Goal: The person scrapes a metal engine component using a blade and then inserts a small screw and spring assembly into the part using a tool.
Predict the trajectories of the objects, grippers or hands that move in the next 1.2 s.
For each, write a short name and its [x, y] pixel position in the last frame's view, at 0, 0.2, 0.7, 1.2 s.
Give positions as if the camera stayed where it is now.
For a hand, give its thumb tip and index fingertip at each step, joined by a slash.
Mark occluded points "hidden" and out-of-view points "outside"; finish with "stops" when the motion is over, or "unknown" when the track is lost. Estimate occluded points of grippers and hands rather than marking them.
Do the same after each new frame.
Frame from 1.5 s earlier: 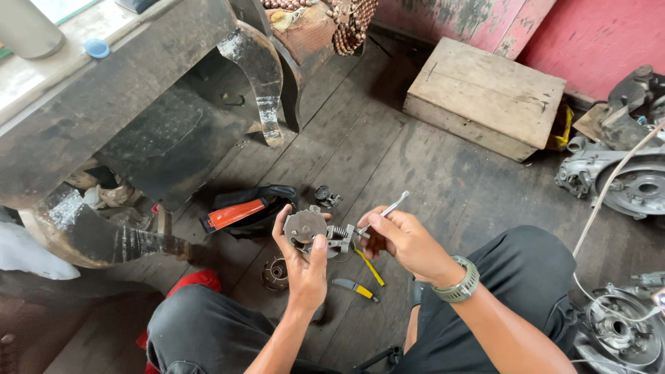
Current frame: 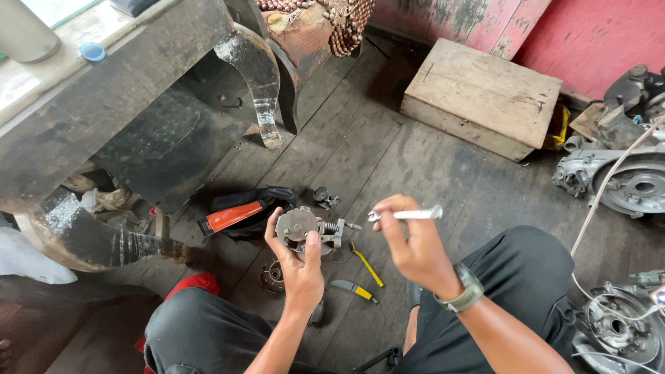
small silver wrench: [405, 214] [375, 241] [380, 215] [379, 242]
right hand: [384, 215]/[376, 211] [363, 235]/[357, 226] [367, 222]/[359, 233] [364, 240]/[357, 232]

